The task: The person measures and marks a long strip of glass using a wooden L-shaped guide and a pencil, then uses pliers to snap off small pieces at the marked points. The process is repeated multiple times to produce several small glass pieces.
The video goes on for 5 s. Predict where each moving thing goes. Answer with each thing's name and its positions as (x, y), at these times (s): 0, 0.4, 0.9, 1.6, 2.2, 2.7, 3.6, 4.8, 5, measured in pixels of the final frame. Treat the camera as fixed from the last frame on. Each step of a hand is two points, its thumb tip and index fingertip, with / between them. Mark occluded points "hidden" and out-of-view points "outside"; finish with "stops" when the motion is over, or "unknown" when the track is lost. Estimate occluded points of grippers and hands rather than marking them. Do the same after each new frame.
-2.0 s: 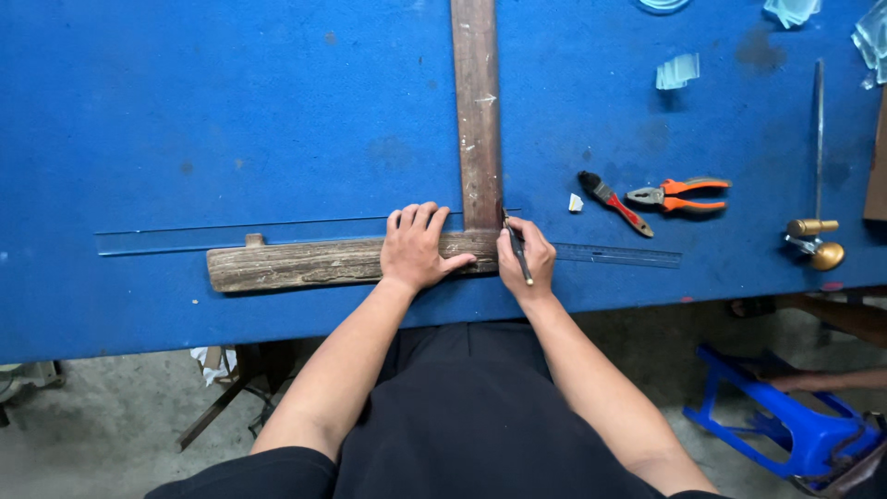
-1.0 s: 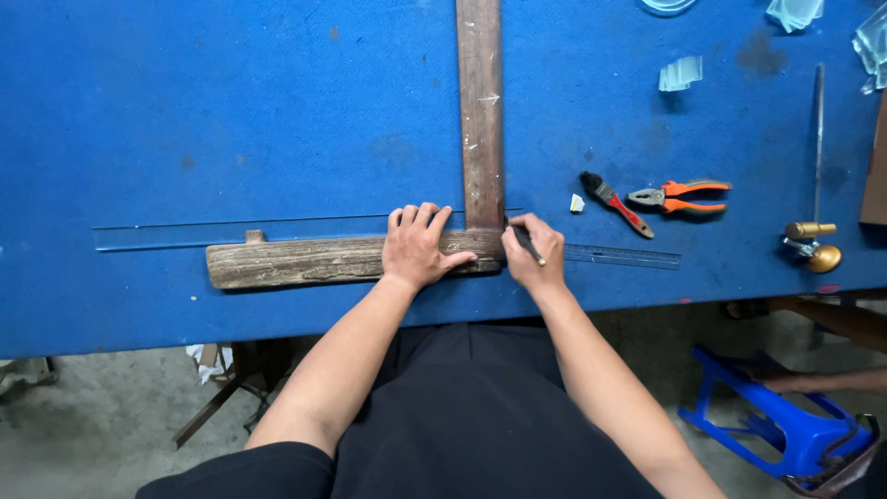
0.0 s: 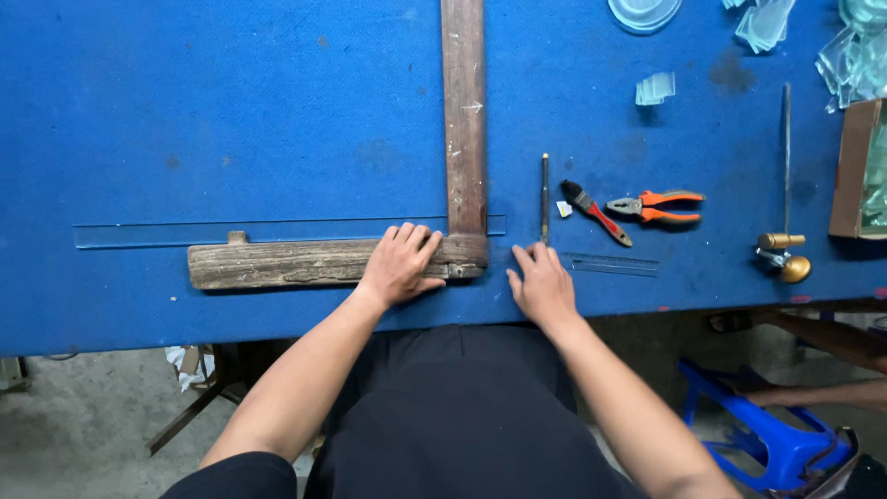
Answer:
wooden L-shaped guide: (338, 261) (337, 247) (334, 177) (320, 200) stops
long glass strip: (291, 230) (291, 230) (291, 230) (291, 230) (300, 232) (292, 236) (277, 259) stops
clear plastic ruler: (578, 262) (588, 255) (571, 283) stops
orange-handled pliers: (651, 207) (651, 207) (651, 207) (651, 207) (651, 207) (651, 207) (651, 207) (551, 263) (544, 263)
small folded white paper: (564, 209) (564, 209) (564, 209) (564, 209) (520, 238) (504, 240) (491, 260) stops
left hand: (439, 283)/(440, 235) (447, 272)/(450, 214) (436, 210)/(440, 153) (452, 242)/(445, 215) (456, 242)/(445, 215) (453, 250)/(444, 222) (487, 262)/(481, 253) stops
right hand: (511, 274)/(514, 251) (506, 272)/(511, 256) (507, 266)/(512, 255) (576, 227)/(579, 211) (526, 247)/(524, 228) (506, 243)/(516, 226) (634, 237)/(652, 183) (565, 282)/(555, 254) (555, 279)/(548, 259)

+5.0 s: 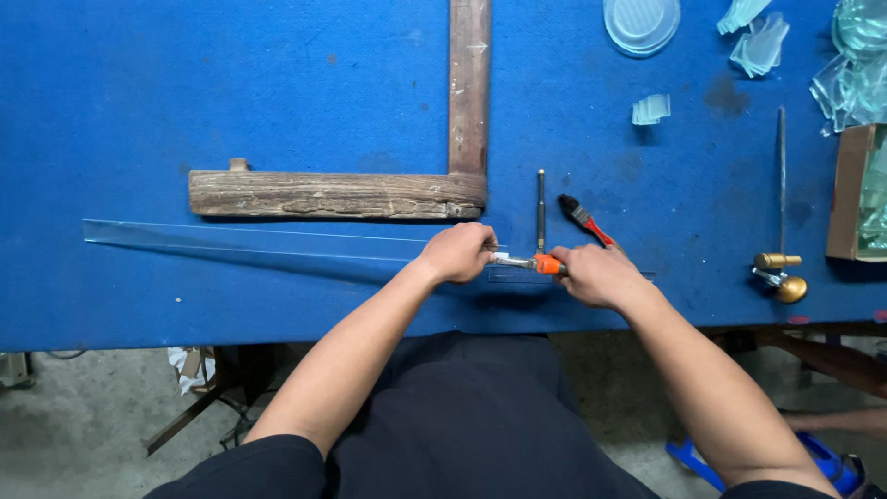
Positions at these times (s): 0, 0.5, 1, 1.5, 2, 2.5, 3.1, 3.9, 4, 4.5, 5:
long glass strip: (295, 244) (295, 251) (294, 259) (275, 250) (279, 243) stops
orange-handled pliers: (549, 263) (544, 272) (541, 269) (554, 248) (541, 250) (575, 250) (566, 252) stops
small folded white paper: (500, 256) (494, 266) (494, 266) (506, 238) (491, 241) (552, 207) stops
small square glass piece: hidden hidden hidden (506, 233) (488, 237) (469, 210) (527, 226) (658, 106) (654, 105) (663, 97) (663, 97)
left hand: (495, 257)/(491, 250) (467, 230)/(453, 237) (466, 231)/(455, 238) (457, 222)/(444, 227) (481, 252)/(486, 224) (482, 228)/(484, 201) (522, 239)/(526, 210) (482, 249)/(469, 226) (469, 254)/(455, 234) (418, 249)/(412, 223) (381, 223)/(378, 175)
right hand: (558, 280)/(552, 262) (553, 287)/(546, 262) (554, 284)/(544, 260) (564, 265)/(551, 243) (552, 266)/(540, 242) (576, 269)/(577, 278) (559, 223)/(559, 211) (663, 102)/(666, 95) (658, 100)/(661, 92) (614, 171)/(604, 184) (492, 249)/(486, 229)

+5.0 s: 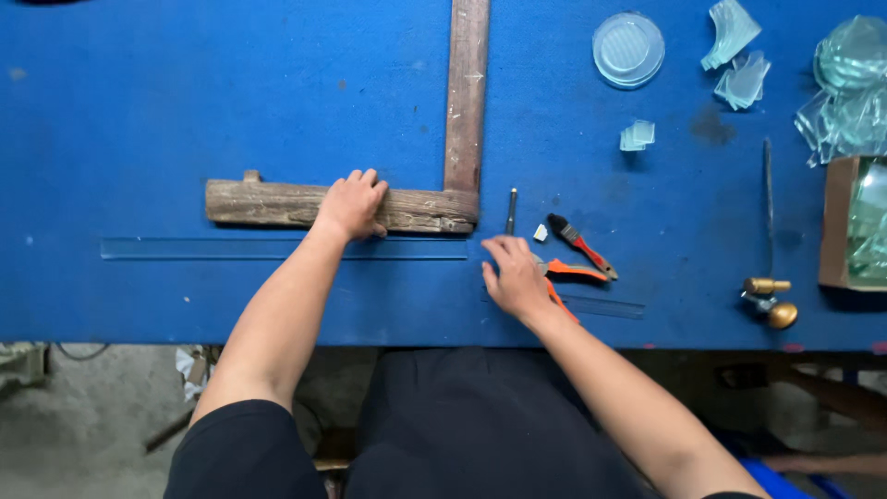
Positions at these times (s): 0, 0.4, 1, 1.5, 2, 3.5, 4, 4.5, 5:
wooden L-shaped guide: (341, 207) (319, 259) (336, 243) (338, 241) (328, 245) (346, 275) stops
clear plastic ruler: (571, 302) (571, 302) (571, 302) (571, 302) (571, 302) (571, 302) (571, 302) (599, 290) (572, 282)
orange-handled pliers: (557, 274) (557, 274) (557, 274) (557, 274) (557, 274) (557, 274) (588, 226) (590, 157) (590, 157)
red-handled brush: (581, 244) (581, 244) (581, 244) (581, 244) (581, 244) (583, 207) (595, 195) (596, 147) (596, 147)
left hand: (381, 237)/(380, 191) (378, 294)/(381, 246) (383, 278)/(379, 228) (414, 254)/(377, 223) (399, 258)/(378, 225) (452, 282)/(442, 245) stops
right hand: (487, 264)/(481, 244) (446, 296)/(452, 237) (446, 281)/(462, 230) (494, 239)/(495, 213) (498, 244)/(498, 223) (592, 242)/(594, 232) (574, 265)/(569, 245) (561, 289)/(564, 281) (517, 286)/(506, 274)

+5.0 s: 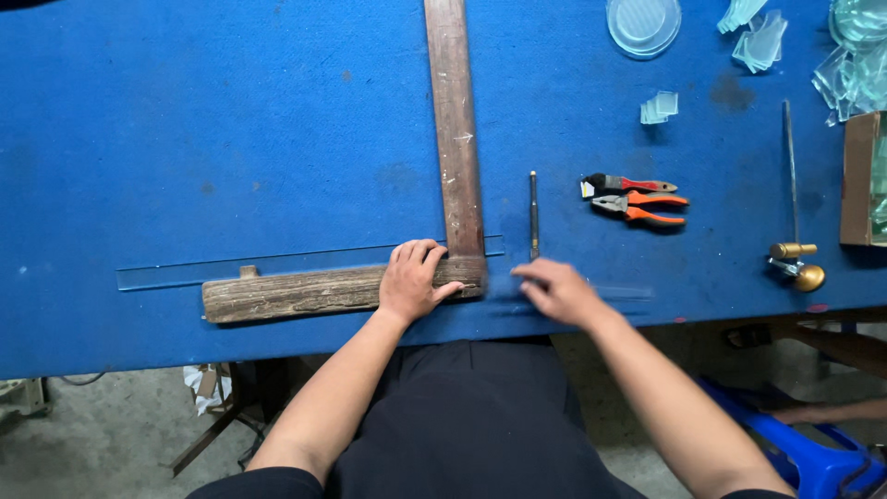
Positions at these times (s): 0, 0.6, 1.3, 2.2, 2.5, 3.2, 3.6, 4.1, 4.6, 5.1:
clear plastic ruler: (589, 291) (591, 266) (576, 254) stops
right hand: (526, 286)/(514, 275) (528, 274)/(520, 251) (523, 267)/(514, 255) (522, 266)/(514, 254) (521, 266)/(515, 253) (515, 266)/(514, 254) (511, 266)/(512, 254) (511, 265)/(513, 253) (524, 257)/(585, 241) (524, 257)/(583, 243)

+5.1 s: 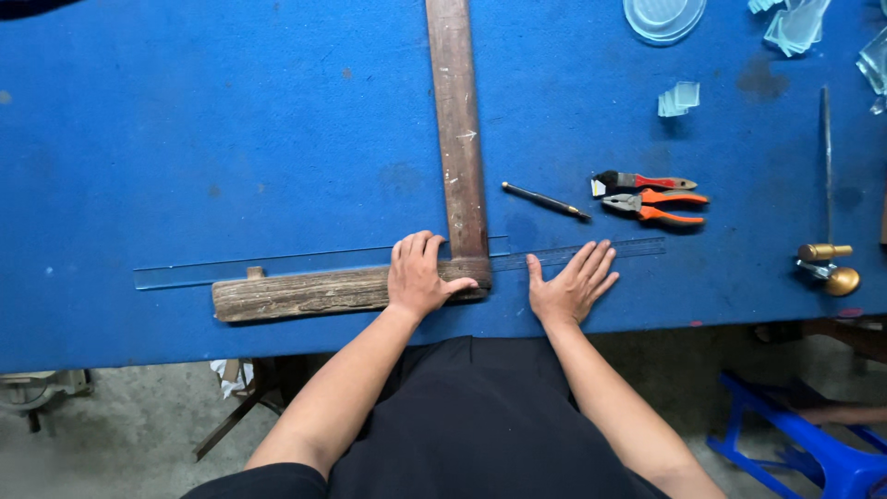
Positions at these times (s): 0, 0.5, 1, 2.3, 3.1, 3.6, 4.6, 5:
pencil-style glass cutter: (546, 201) (546, 201) (546, 201) (546, 201) (546, 201) (585, 241) (512, 271) (503, 277)
left hand: (472, 286)/(442, 241) (476, 284)/(441, 240) (478, 283)/(441, 241) (472, 284)/(442, 242) (473, 285)/(454, 231) (483, 291)/(476, 243) stops
right hand: (530, 259)/(592, 244) (531, 256)/(594, 243) (531, 258)/(594, 244) (526, 257)/(590, 243) (541, 226)/(554, 186) (596, 225)/(586, 231) (498, 259)/(506, 249) (489, 262)/(498, 256)

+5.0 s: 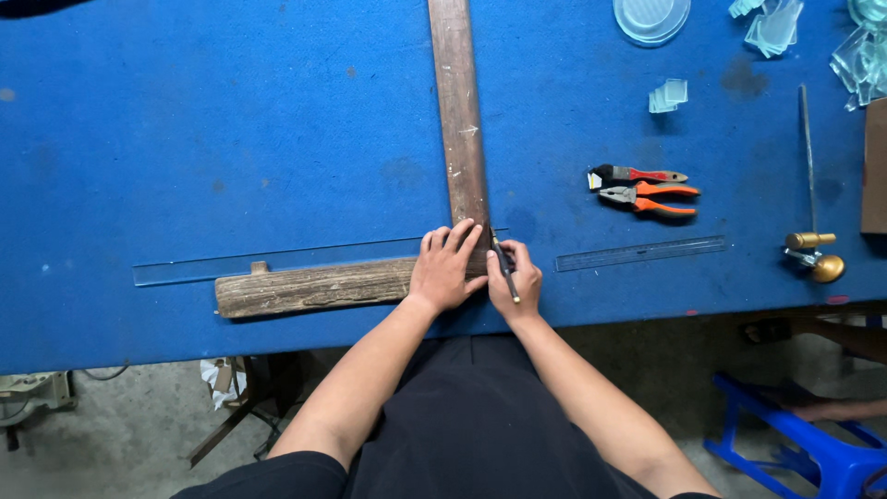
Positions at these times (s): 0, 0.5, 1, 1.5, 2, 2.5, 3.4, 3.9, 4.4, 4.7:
wooden L-shaped guide: (353, 284) (353, 284) (353, 284) (353, 284) (353, 284) (353, 284) (333, 282) (293, 224) (320, 189) (320, 189)
pencil-style glass cutter: (506, 268) (504, 273) (506, 265) (506, 254) (506, 260) (548, 258) (547, 226) stops
small folded white paper: (595, 182) (595, 182) (595, 182) (595, 182) (595, 182) (595, 182) (595, 182) (595, 180) (561, 187) (517, 239)
left hand: (486, 283)/(479, 228) (482, 284)/(478, 228) (486, 284)/(479, 229) (485, 283)/(480, 228) (486, 282)/(480, 228) (485, 292)/(475, 224) (425, 304)/(428, 257) (418, 247)/(425, 196) (450, 235)/(452, 195) (458, 254)/(455, 231)
right hand: (492, 252)/(501, 246) (494, 254)/(497, 245) (495, 249)/(497, 243) (495, 242)/(497, 240) (495, 249)/(497, 247) (522, 261)/(527, 269) (614, 204)/(615, 193) (591, 200)/(594, 194) (561, 193)/(569, 188) (516, 250)/(520, 235)

